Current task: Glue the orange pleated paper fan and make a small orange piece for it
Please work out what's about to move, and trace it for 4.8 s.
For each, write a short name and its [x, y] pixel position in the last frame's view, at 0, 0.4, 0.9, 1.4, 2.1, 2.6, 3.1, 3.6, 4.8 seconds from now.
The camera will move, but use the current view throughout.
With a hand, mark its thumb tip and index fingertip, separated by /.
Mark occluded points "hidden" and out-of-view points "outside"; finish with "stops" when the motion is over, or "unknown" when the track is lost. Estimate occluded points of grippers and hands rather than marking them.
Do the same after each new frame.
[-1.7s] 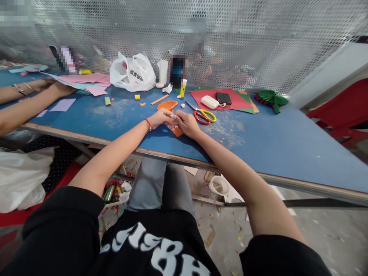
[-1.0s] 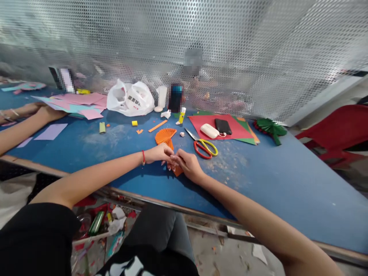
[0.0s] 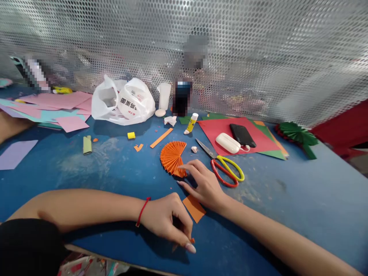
red and yellow scissors: [220, 163] [220, 163] [220, 163] [220, 163] [218, 160] [237, 173] [221, 186] [212, 221] [215, 225]
flat orange paper square: [194, 208] [194, 208] [194, 208] [187, 192] [133, 164] stops
small folded orange paper piece: [192, 241] [194, 247] outside [196, 271] [188, 203] [189, 197] [185, 185] [185, 183] [186, 187]
tiny orange paper scrap: hidden [203, 188] [155, 149] stops
left hand: [197, 255]/[182, 249] [195, 257]/[180, 250] outside/[179, 275] outside/[181, 272] [197, 215]/[186, 215] [197, 208]/[191, 208] [190, 192]/[185, 197] [191, 191]/[186, 196] [190, 197]/[182, 202]
right hand: [183, 180]/[181, 171] [203, 187]/[198, 188] [188, 202]/[177, 177] [180, 191]/[180, 192] [222, 174]/[226, 165] [229, 182]/[244, 188] [227, 205]/[201, 191] [207, 241]/[199, 228] [205, 236]/[210, 238]

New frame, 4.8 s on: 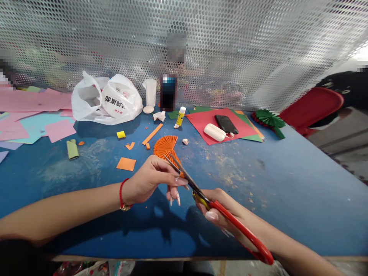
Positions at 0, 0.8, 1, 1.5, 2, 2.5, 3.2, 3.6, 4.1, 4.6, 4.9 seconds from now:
red and yellow scissors: [211, 205] [210, 202] [209, 202] [218, 189] [208, 149] [210, 152] stops
small folded orange paper piece: [182, 175] [181, 175] [180, 175] [183, 183] [180, 174] [183, 186] [181, 187] [182, 187] [181, 187] [180, 186] [180, 184]
left hand: [187, 183]/[180, 189] [184, 182]/[178, 187] [184, 181]/[179, 187] [188, 190]/[178, 196] [186, 180]/[181, 185] [184, 187]/[181, 191] [180, 193]/[179, 197] [181, 193]/[179, 198] [180, 192]/[178, 198] [178, 190]/[174, 198] [179, 187]/[179, 192]
right hand: [204, 216]/[208, 218] [202, 212]/[209, 218] [201, 213]/[205, 218] [215, 199]/[218, 208] [210, 154]/[217, 154] [187, 189]/[190, 192] [183, 191]/[185, 194] [183, 190]/[185, 193] [183, 188]/[185, 193] [182, 188]/[185, 192] [185, 190]/[188, 189]

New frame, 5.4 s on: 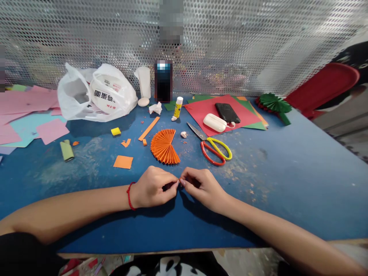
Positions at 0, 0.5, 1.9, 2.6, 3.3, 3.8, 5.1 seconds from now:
small folded orange paper piece: [179, 179] [179, 176] [179, 181] [178, 188] [184, 192] [181, 182] [179, 180]
left hand: [177, 185]/[178, 189] [180, 172]/[178, 180] [188, 186]/[173, 187] [189, 193]/[173, 192] [186, 190]/[186, 194] [182, 178]/[184, 185] [178, 179]/[184, 169]
right hand: [181, 182]/[183, 186] [181, 177]/[183, 184] [178, 185]/[181, 195] [178, 191]/[180, 200] [184, 187]/[193, 195] [183, 178]/[189, 186] [181, 176]/[185, 182]

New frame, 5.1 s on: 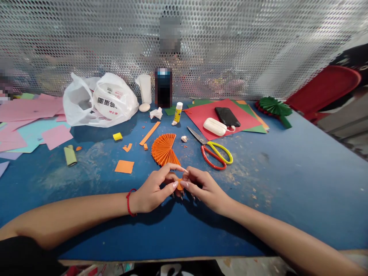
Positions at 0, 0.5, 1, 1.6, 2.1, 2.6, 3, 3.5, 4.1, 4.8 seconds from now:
small folded orange paper piece: [180, 185] [183, 183] [181, 189] [177, 203] [176, 191] [176, 190] [176, 191] stops
left hand: [178, 183]/[184, 173] [180, 183]/[181, 181] [179, 184]/[180, 178] [185, 196]/[173, 208] [182, 181]/[173, 198] [181, 181]/[173, 197] [182, 182]/[174, 198] [182, 181]/[174, 198] [182, 182]/[172, 197] [182, 185]/[173, 197]
right hand: [181, 181]/[186, 187] [179, 189]/[185, 190] [180, 195]/[184, 199] [178, 200]/[185, 207] [181, 200]/[181, 201] [182, 191]/[177, 201] [182, 191]/[178, 201] [183, 191]/[178, 200] [181, 190]/[179, 199] [181, 188]/[181, 199]

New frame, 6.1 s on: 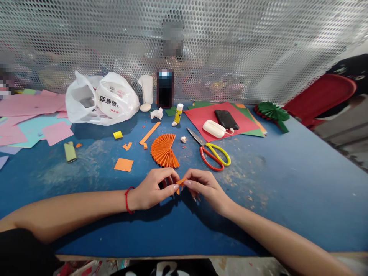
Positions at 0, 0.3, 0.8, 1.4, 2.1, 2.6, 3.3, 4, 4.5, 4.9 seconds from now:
small folded orange paper piece: [179, 185] [179, 182] [181, 184] [180, 184] [176, 187] [183, 183] [183, 177] [179, 184] [180, 188] [190, 175]
left hand: [180, 186]/[178, 187] [178, 187]/[175, 190] [176, 179]/[174, 191] [179, 188]/[176, 190] [178, 191]/[175, 191] [181, 180]/[178, 187] [180, 176]/[177, 183] [180, 178]/[176, 187] [177, 178]/[172, 190] [184, 188]/[177, 193]
right hand: [183, 181]/[184, 188] [184, 179]/[188, 186] [183, 181]/[187, 188] [183, 181]/[186, 189] [182, 185]/[185, 193] [185, 180]/[189, 188] [184, 178]/[186, 186] [180, 183]/[181, 192] [182, 184]/[182, 194] [188, 169]/[186, 181]

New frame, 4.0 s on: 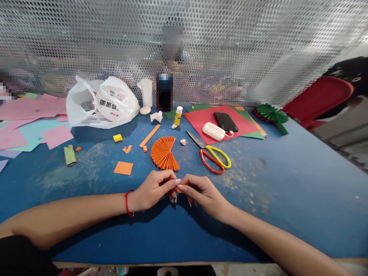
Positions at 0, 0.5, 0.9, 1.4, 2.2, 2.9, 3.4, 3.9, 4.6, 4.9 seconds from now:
small folded orange paper piece: [179, 188] [180, 192] [189, 178] [178, 186] [177, 181] [178, 182] [179, 189] [178, 188] [179, 185] [179, 185]
left hand: [180, 181]/[176, 191] [177, 181]/[171, 194] [184, 191]/[177, 197] [177, 185]/[176, 189] [176, 183]/[177, 191] [176, 184]/[178, 196] [180, 188]/[178, 199] [179, 189]/[181, 199] [183, 189]/[182, 197] [182, 189]/[183, 196]
right hand: [180, 186]/[181, 196] [182, 188]/[182, 198] [188, 173]/[186, 184] [179, 185]/[175, 165] [184, 188]/[179, 181] [186, 188]/[181, 184] [187, 190]/[181, 192] [186, 187]/[184, 189] stops

